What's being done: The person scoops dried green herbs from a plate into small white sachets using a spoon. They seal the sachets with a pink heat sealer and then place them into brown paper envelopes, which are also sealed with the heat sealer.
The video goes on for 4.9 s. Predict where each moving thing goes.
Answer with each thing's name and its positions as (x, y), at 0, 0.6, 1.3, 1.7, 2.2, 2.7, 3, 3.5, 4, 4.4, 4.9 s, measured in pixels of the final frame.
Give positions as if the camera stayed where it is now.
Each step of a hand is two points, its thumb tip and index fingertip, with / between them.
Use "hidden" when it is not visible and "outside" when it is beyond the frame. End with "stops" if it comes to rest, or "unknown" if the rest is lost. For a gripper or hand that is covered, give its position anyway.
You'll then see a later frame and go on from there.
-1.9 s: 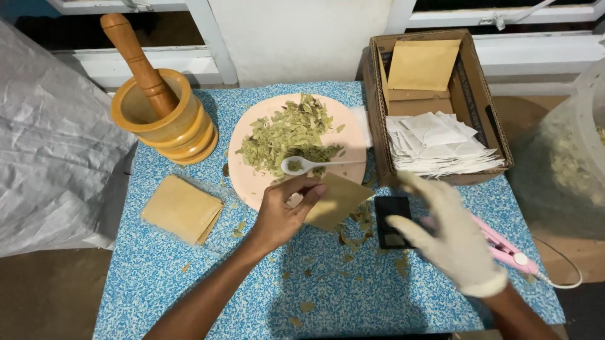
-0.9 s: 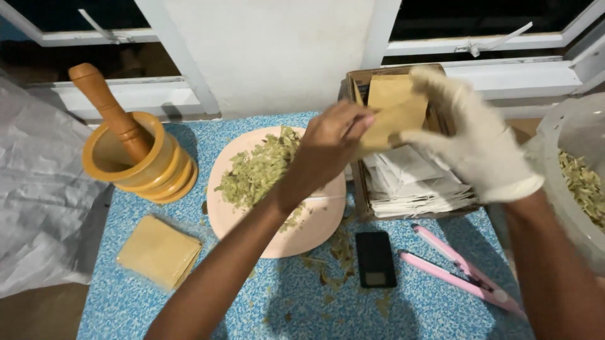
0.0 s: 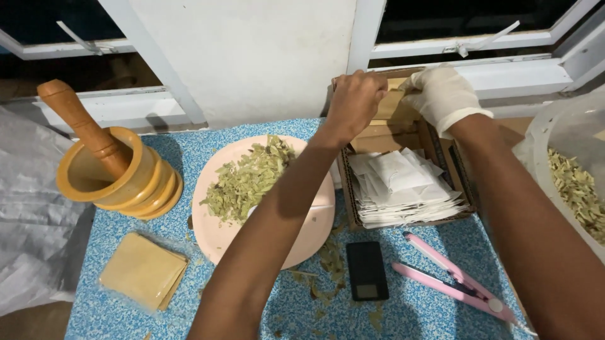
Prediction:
brown paper envelope: (394, 99) (392, 102) (396, 98) (398, 98) (384, 107) stops
small white sachet: hidden hidden hidden hidden (404, 179) (400, 180) (386, 202) (296, 260) (306, 292) stops
left hand: (383, 93)/(385, 92) (378, 95)/(381, 91) (372, 94)/(376, 90) (375, 96)/(388, 77) (408, 182)/(392, 179) (394, 173)/(397, 173) (384, 198)/(384, 186) (297, 248)/(287, 242) (299, 283)/(301, 274) (293, 286)/(298, 284) (292, 286)/(295, 282)
right hand: (408, 98)/(402, 88) (394, 126)/(397, 118) (381, 141)/(381, 122) (384, 138)/(385, 127) (413, 189)/(409, 176) (411, 192)/(398, 152) (391, 194)/(379, 184) (302, 260)/(293, 243) (302, 284)/(295, 272) (310, 284)/(304, 271) (313, 282)/(299, 274)

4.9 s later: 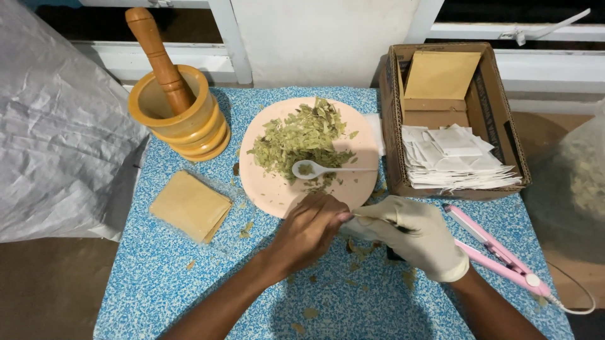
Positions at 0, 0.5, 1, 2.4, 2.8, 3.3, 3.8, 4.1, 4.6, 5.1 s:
small white sachet: (357, 227) (368, 222) (368, 227) (354, 224) (354, 222) (352, 224) (349, 223) (350, 222) (359, 221) (360, 221)
left hand: (346, 219)/(346, 219) (342, 216)/(348, 216) (355, 229)/(344, 193) (344, 227)/(345, 221) (346, 226)/(347, 224) (347, 227)/(346, 225) (345, 229)/(344, 227) (351, 223)/(352, 221) stops
right hand: (367, 216)/(355, 207) (382, 205)/(376, 195) (363, 223)/(357, 215) (368, 218)/(361, 214) (369, 215)/(363, 207) (364, 220)/(359, 208) (360, 223)/(353, 216) (359, 223)/(354, 216) (362, 224)/(360, 215) (364, 218)/(359, 209)

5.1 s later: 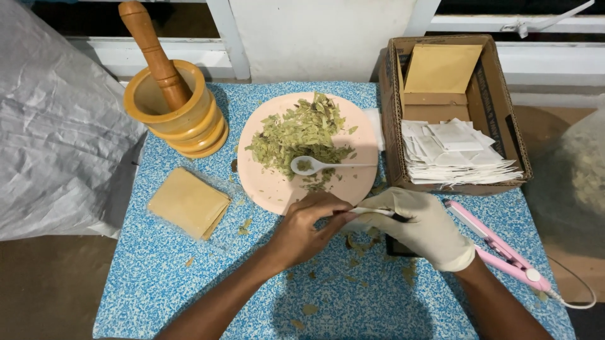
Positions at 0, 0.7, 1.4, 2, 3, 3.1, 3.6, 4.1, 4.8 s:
small white sachet: (360, 216) (366, 222) (367, 213) (363, 222) (361, 205) (361, 206) (362, 204) (358, 202) (362, 207)
pink heat sealer: (497, 248) (497, 248) (497, 248) (497, 248) (497, 248) (497, 248) (476, 244) (391, 212) (366, 196)
left hand: (349, 217)/(353, 214) (351, 218)/(355, 214) (337, 212)/(342, 214) (348, 218)/(356, 210) (341, 210)/(344, 216) (339, 208)/(349, 205) (341, 207)/(347, 205) (332, 204)/(341, 194) (337, 209)/(348, 207)
right hand: (364, 214)/(359, 204) (370, 206)/(369, 203) (377, 201)/(377, 194) (365, 209)/(366, 203) (432, 251)/(433, 210) (438, 243)/(445, 203) (459, 257)/(471, 218) (389, 240)/(404, 177) (362, 231)/(358, 182)

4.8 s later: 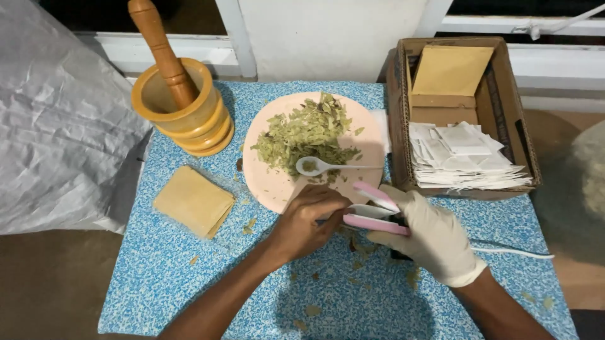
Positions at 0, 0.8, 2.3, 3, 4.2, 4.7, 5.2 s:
small white sachet: (369, 211) (370, 209) (360, 219) stops
pink heat sealer: (388, 213) (408, 212) (405, 210) (396, 223) (401, 222) (408, 220) (409, 221)
right hand: (368, 234)/(366, 185) (371, 233)/(361, 195) (374, 225)/(381, 207) (370, 221)/(377, 206) stops

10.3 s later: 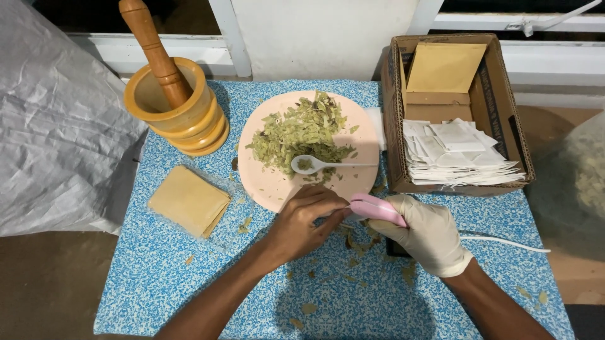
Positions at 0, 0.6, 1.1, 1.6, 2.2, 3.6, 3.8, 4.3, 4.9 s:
left hand: (343, 210)/(349, 212) (340, 211)/(352, 208) (353, 220)/(355, 217) (350, 216)/(353, 206) (345, 209)/(351, 204) stops

